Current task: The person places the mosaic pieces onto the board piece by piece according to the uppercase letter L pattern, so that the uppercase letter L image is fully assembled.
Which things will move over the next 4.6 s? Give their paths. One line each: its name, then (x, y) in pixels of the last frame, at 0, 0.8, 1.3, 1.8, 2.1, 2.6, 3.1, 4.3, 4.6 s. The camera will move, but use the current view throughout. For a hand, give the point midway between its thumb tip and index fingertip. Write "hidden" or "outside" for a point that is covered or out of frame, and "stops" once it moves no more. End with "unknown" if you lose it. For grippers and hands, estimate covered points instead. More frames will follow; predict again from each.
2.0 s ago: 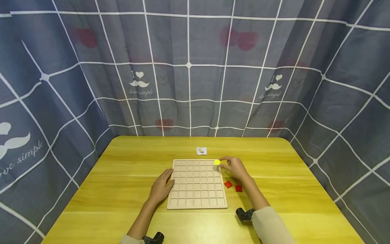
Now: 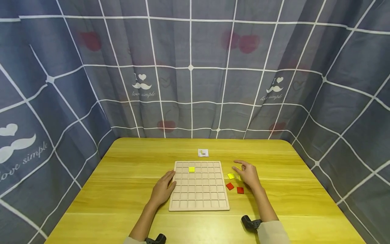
yellow square tile: (233, 169) (228, 167) (197, 174) (192, 175) stops
yellow square tile: (231, 176) (231, 176) (231, 176) (231, 176) (231, 176) (231, 176) hidden (212, 177) (199, 179)
right hand: (232, 166) (228, 170) (197, 175) (191, 176) (191, 176) (192, 177) (218, 172) (212, 179) (198, 182)

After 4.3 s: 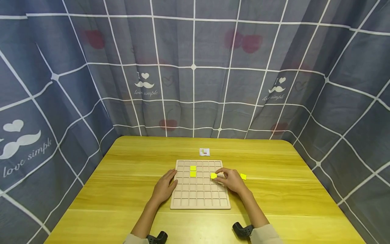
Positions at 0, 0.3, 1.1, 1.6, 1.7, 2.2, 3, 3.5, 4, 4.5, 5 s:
yellow square tile: (214, 176) (200, 178) (193, 179) stops
yellow square tile: (244, 176) (244, 176) (244, 176) (244, 176) (244, 176) (241, 175) (237, 174) (207, 180) (193, 185) stops
right hand: (214, 178) (200, 181) (192, 182) (203, 177) (209, 175) (239, 173) (237, 177) (206, 183) (193, 188) (195, 187) (226, 182)

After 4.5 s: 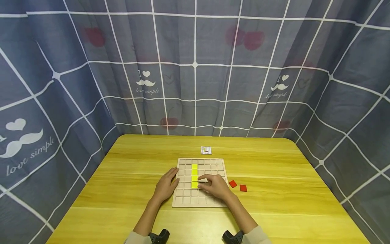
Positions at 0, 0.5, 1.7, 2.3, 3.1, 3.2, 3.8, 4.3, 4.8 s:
red square tile: (233, 184) hidden (211, 184) (202, 185) stops
red square tile: (243, 188) (243, 188) (243, 188) (243, 188) (243, 187) (243, 187) (242, 186) (218, 186) (209, 185)
right hand: (197, 185) (227, 181) (211, 186) (201, 188) (230, 183) (236, 183) (244, 189) (219, 189) (210, 188)

